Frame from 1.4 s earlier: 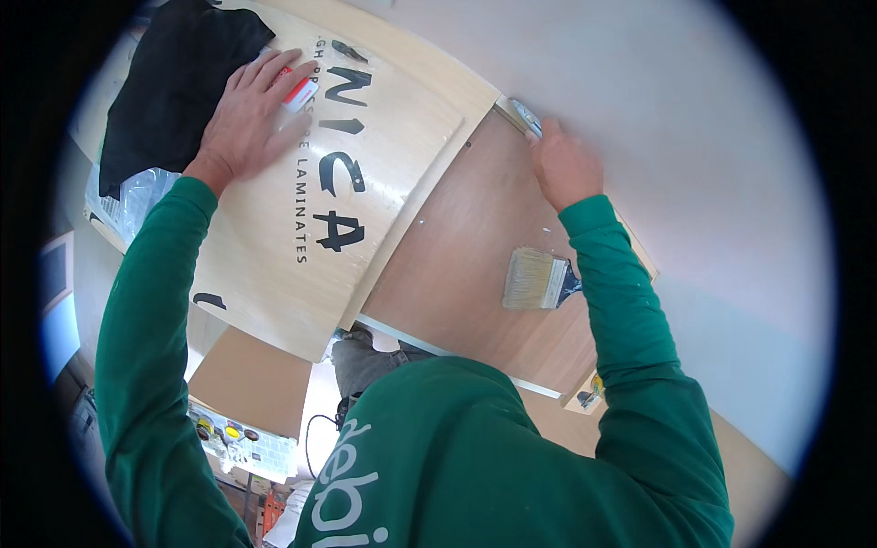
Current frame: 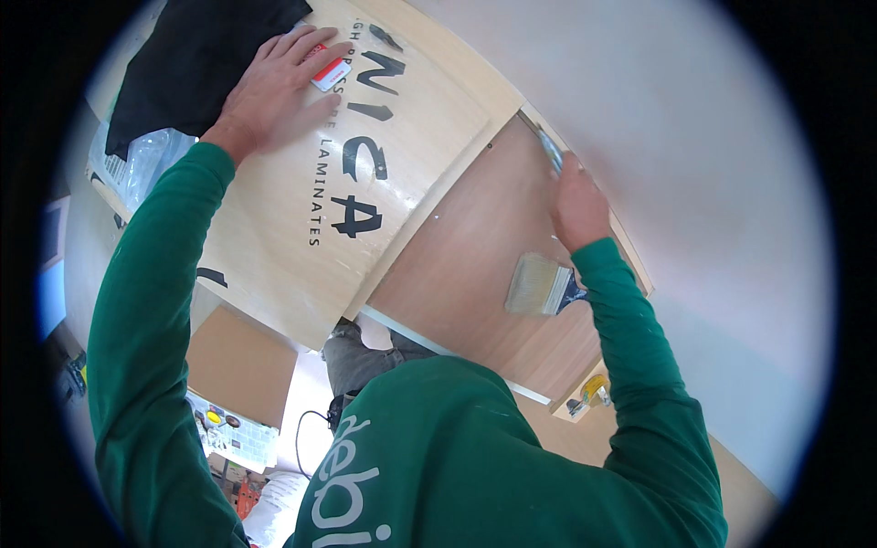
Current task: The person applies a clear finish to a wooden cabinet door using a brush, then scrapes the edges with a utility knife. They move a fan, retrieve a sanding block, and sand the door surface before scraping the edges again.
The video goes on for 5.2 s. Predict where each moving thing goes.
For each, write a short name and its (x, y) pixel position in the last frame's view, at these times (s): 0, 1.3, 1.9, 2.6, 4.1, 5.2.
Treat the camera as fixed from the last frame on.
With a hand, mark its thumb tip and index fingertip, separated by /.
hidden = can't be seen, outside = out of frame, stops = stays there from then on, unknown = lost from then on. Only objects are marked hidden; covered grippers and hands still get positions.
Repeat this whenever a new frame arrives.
silver utility knife: (554, 155) (555, 156) (553, 158) (550, 133) (504, 318) (504, 318)
wide paintbrush with blue and yellow handle: (558, 288) (558, 288) (558, 288) (558, 288) (557, 300) (607, 207)
right hand: (556, 177)/(569, 171) (558, 182)/(567, 179) (550, 177)/(566, 173) (553, 158)/(569, 156) (586, 323)/(587, 299) (569, 207)/(583, 178)

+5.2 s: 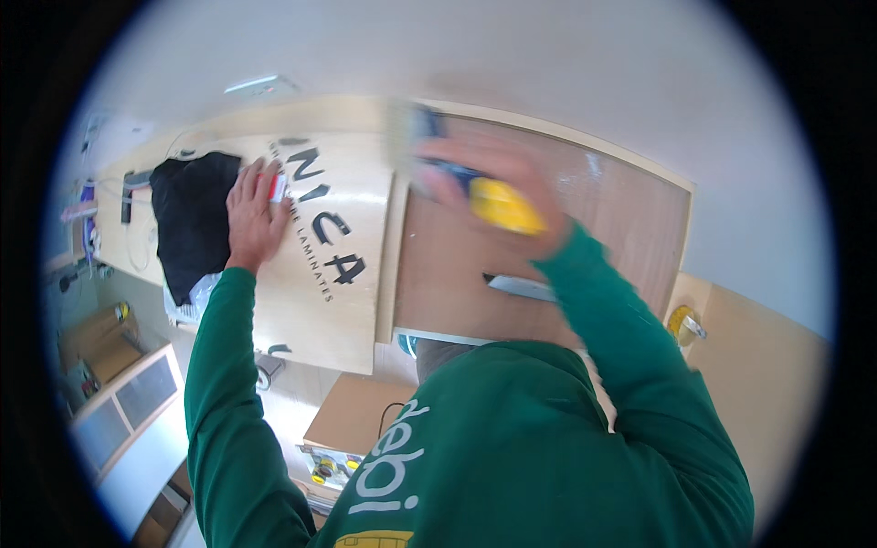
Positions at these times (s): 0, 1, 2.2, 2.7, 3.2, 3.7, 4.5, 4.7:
wide paintbrush with blue and yellow handle: (445, 162) (641, 191) (610, 185) (566, 172) (575, 174) (429, 111) (445, 176) (455, 209)
right hand: (439, 179)/(426, 150) (646, 194)/(642, 190) (593, 210)/(592, 180) (553, 204)/(550, 180) (572, 202)/(565, 176) (460, 141)/(442, 130) (459, 166)/(452, 159) (464, 195)/(453, 191)

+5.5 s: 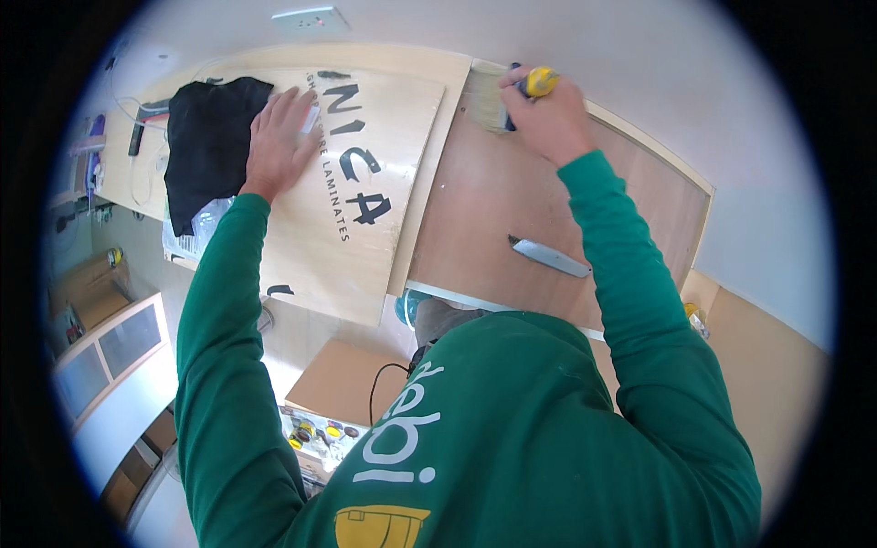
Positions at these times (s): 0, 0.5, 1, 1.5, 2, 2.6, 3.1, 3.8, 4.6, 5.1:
silver utility knife: (551, 256) (551, 256) (551, 256) (551, 256) (551, 256) (551, 256) (553, 258) (591, 167) (593, 152) (589, 149)
wide paintbrush with blue and yellow handle: (510, 96) (496, 93) (499, 81) (483, 90) (621, 147) (627, 168) (636, 245) stops
left hand: (312, 126)/(309, 89) (314, 126)/(309, 89) (315, 126)/(310, 89) (316, 121)/(313, 86) (313, 127)/(308, 91) (309, 125)/(305, 91) (528, 263)/(544, 238) (595, 141)/(579, 134) stops
right hand: (508, 92)/(509, 86) (489, 89)/(490, 89) (493, 84)/(496, 75) (499, 118)/(489, 109) (624, 151)/(622, 144) (623, 194)/(622, 174) (624, 278)/(620, 257) (598, 163)/(575, 167) (601, 154)/(580, 157) (597, 154)/(578, 155)

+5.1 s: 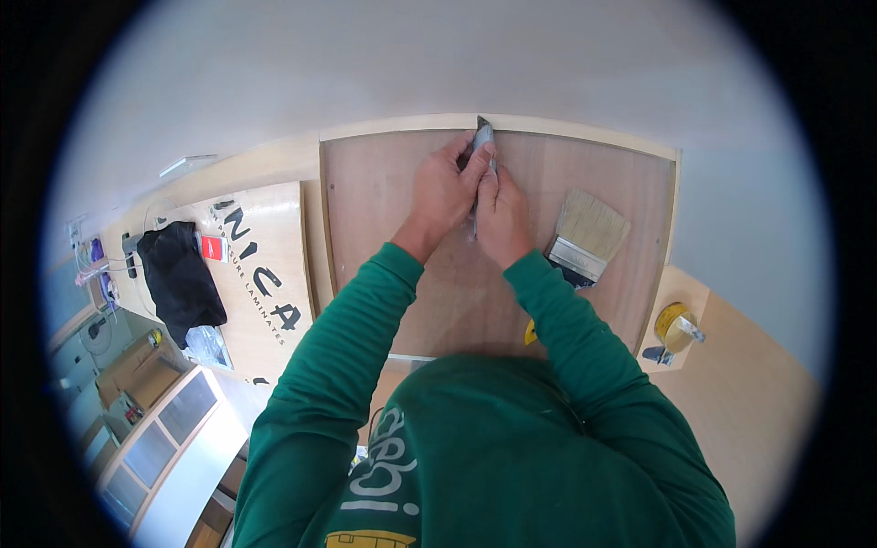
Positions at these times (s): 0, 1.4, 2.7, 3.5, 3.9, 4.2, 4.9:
silver utility knife: (480, 170) (437, 157) (432, 190) (354, 178) stops
left hand: (491, 151)/(479, 146) (445, 145)/(442, 145) (439, 157)/(430, 156) (363, 162)/(350, 138) (358, 157)/(349, 132) stops
right hand: (491, 172)/(480, 175) (447, 169)/(445, 179) (438, 175)/(425, 191) (356, 181)/(367, 174) (350, 178)/(362, 172) stops

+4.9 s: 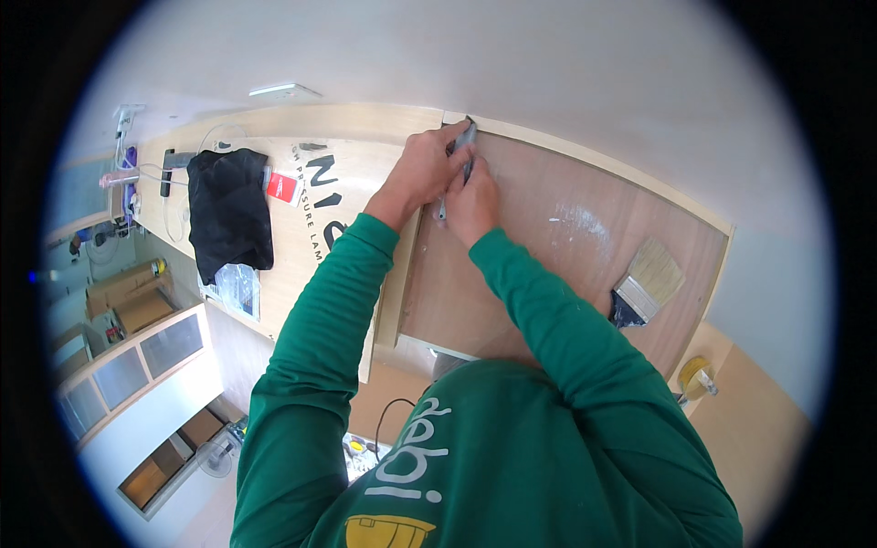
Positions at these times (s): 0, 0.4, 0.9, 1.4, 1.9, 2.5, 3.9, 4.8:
silver utility knife: (460, 162) (454, 164) (452, 169) (452, 166) (453, 156) (476, 217) (427, 353) (375, 381)
wide paintbrush with blue and yellow handle: (634, 299) (634, 299) (634, 299) (634, 299) (634, 299) (607, 333) (407, 125) (627, 242)
left hand: (470, 147)/(463, 121) (467, 147)/(458, 123) (459, 152)/(447, 130) (457, 150)/(445, 132) (455, 147)/(442, 128) (472, 229)/(472, 193) (430, 378)/(418, 349) (386, 397)/(374, 371)
right hand: (453, 165)/(459, 164) (455, 165)/(459, 167) (446, 173)/(454, 166) (446, 173)/(452, 167) (445, 168)/(452, 168) (566, 280)/(555, 261) (428, 122)/(422, 106) (619, 243)/(623, 217)

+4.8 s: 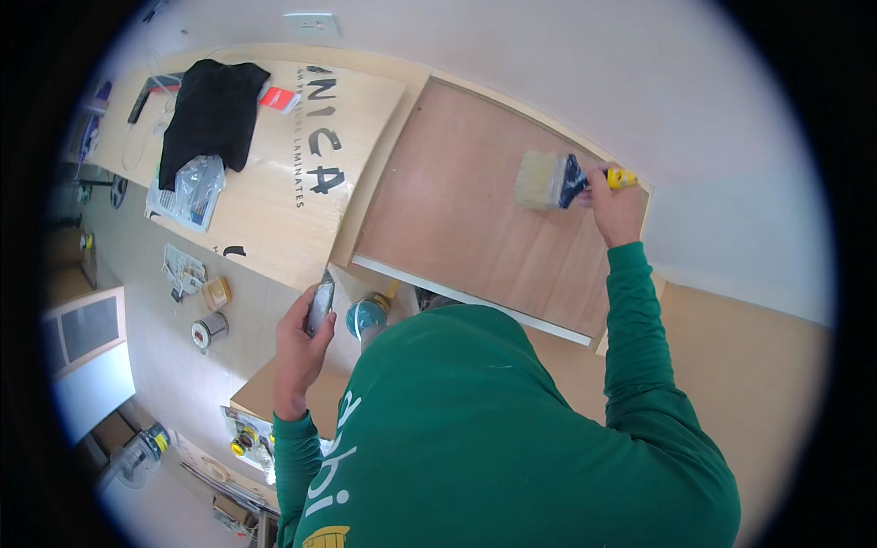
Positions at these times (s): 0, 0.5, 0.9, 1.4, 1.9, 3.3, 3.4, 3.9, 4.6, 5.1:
silver utility knife: (321, 304) (301, 279) (271, 161) (268, 148) (270, 148) (269, 158) stops
wide paintbrush with blue and yellow handle: (569, 182) (575, 178) (587, 170) (631, 185) (645, 202) (632, 254) (629, 269) (564, 240) (635, 176) (504, 94)
left hand: (334, 317)/(324, 287) (310, 290)/(303, 260) (280, 168)/(269, 147) (272, 155)/(262, 137) (272, 158)/(261, 138) (265, 176)/(246, 151) (259, 186)/(240, 160) (258, 298)/(242, 270) (294, 386)/(286, 368) (328, 370)/(315, 351)
right hand: (566, 169)/(568, 152) (598, 167)/(594, 168) (600, 180)/(595, 171) (635, 203)/(635, 191) (637, 211)/(643, 205) (627, 268)/(628, 264) (616, 278)/(619, 274) (574, 260)/(580, 253) (613, 174)/(619, 166) (510, 129)/(505, 123)

